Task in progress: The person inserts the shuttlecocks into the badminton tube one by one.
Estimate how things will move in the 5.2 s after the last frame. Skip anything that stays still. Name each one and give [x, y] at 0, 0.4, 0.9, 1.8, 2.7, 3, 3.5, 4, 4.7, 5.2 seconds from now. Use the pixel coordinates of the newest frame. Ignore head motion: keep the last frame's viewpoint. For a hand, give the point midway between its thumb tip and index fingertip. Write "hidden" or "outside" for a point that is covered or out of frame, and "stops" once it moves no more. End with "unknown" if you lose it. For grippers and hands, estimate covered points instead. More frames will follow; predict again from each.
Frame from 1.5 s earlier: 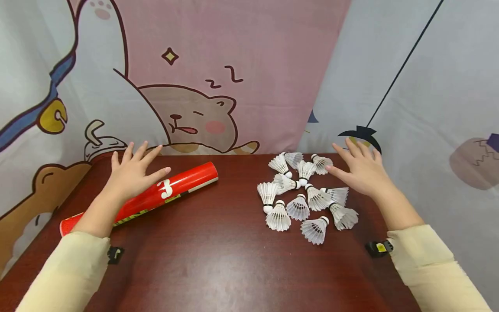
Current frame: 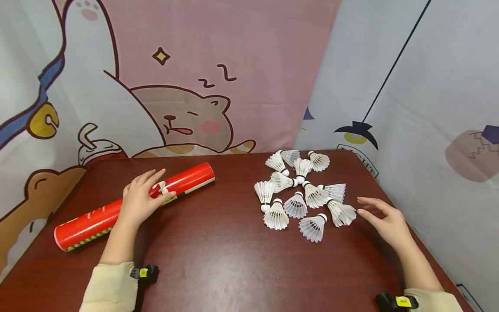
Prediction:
red badminton tube: [136, 206] [136, 206] [136, 206] [139, 206] [148, 202] [153, 202] [159, 204] [162, 208] stops
white shuttlecock: [341, 212] [341, 212] [340, 212] [344, 211] [335, 197] [326, 193] [312, 189] [291, 186] [266, 188] [255, 189]
left hand: [175, 181] [176, 186] [175, 189] [176, 190] [182, 191] [186, 194] [187, 202] [190, 206] stops
right hand: [365, 206] [361, 208] [360, 211] [365, 206] [357, 192] [351, 186] [335, 182] [314, 178] [287, 178] [272, 180]

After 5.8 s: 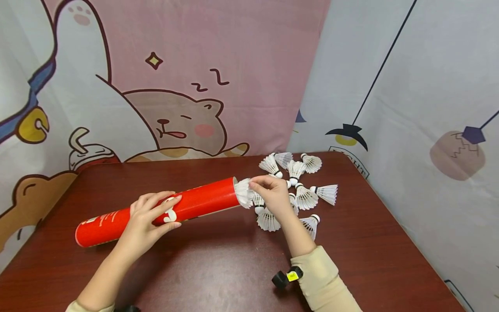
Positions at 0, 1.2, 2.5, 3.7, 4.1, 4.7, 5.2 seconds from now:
white shuttlecock: [267, 219] [267, 219] [267, 219] [267, 219] [268, 219] [273, 218] [277, 205]
right hand: [255, 184] [241, 195] [259, 192] [274, 213] [276, 214] [279, 206] [288, 192]

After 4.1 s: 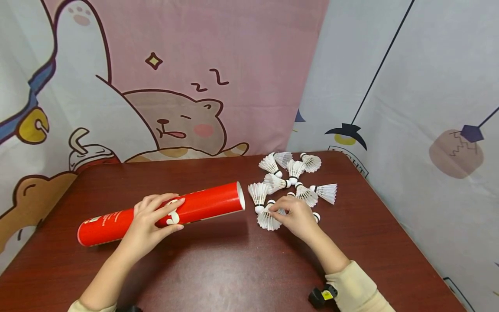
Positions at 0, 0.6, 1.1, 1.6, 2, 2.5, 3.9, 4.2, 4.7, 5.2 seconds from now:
white shuttlecock: [268, 218] [273, 217] [277, 204] [268, 198] [257, 197] [249, 197] hidden hidden hidden hidden
right hand: [276, 213] [279, 205] [288, 191] [284, 185] [272, 182] [261, 183] [245, 197] [246, 197] [246, 198] [248, 194]

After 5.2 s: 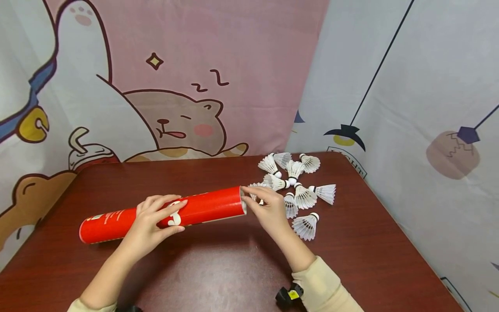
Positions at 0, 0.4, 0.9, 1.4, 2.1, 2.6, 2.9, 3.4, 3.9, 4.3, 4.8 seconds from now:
white shuttlecock: [290, 205] [290, 205] [290, 205] [290, 205] [290, 205] [287, 206] [289, 207] [286, 205] [278, 205] [265, 205] [249, 205]
right hand: [248, 193] [266, 195] [291, 195] [298, 199] [296, 202] [299, 200] [299, 196] [300, 193] [294, 192] [283, 191] [264, 191]

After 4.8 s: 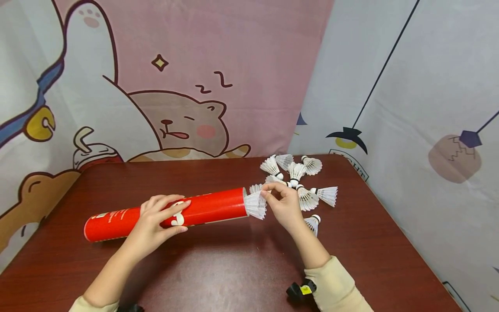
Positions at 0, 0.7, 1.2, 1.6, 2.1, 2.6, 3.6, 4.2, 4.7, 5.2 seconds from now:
white shuttlecock: [257, 189] [257, 189] [257, 189] [257, 189] [257, 189] [257, 189] [259, 201] [258, 201] [263, 193] [267, 192]
right hand: [267, 192] [253, 198] [251, 203] [252, 199] [264, 189] [266, 184] [267, 191] [268, 197] [274, 194] [281, 191]

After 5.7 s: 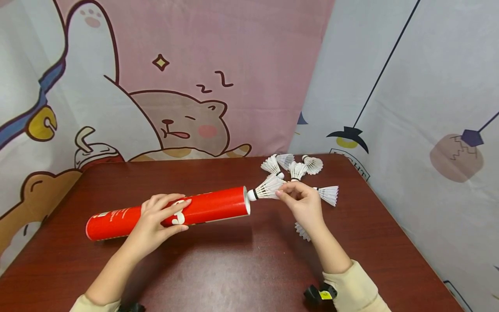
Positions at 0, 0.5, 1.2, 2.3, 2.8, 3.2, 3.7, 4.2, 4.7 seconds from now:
white shuttlecock: [267, 188] [258, 194] [249, 200] hidden hidden hidden hidden hidden hidden
right hand: [283, 193] [273, 200] [260, 207] [245, 207] [251, 208] [270, 204] [295, 206] [308, 214] [310, 219]

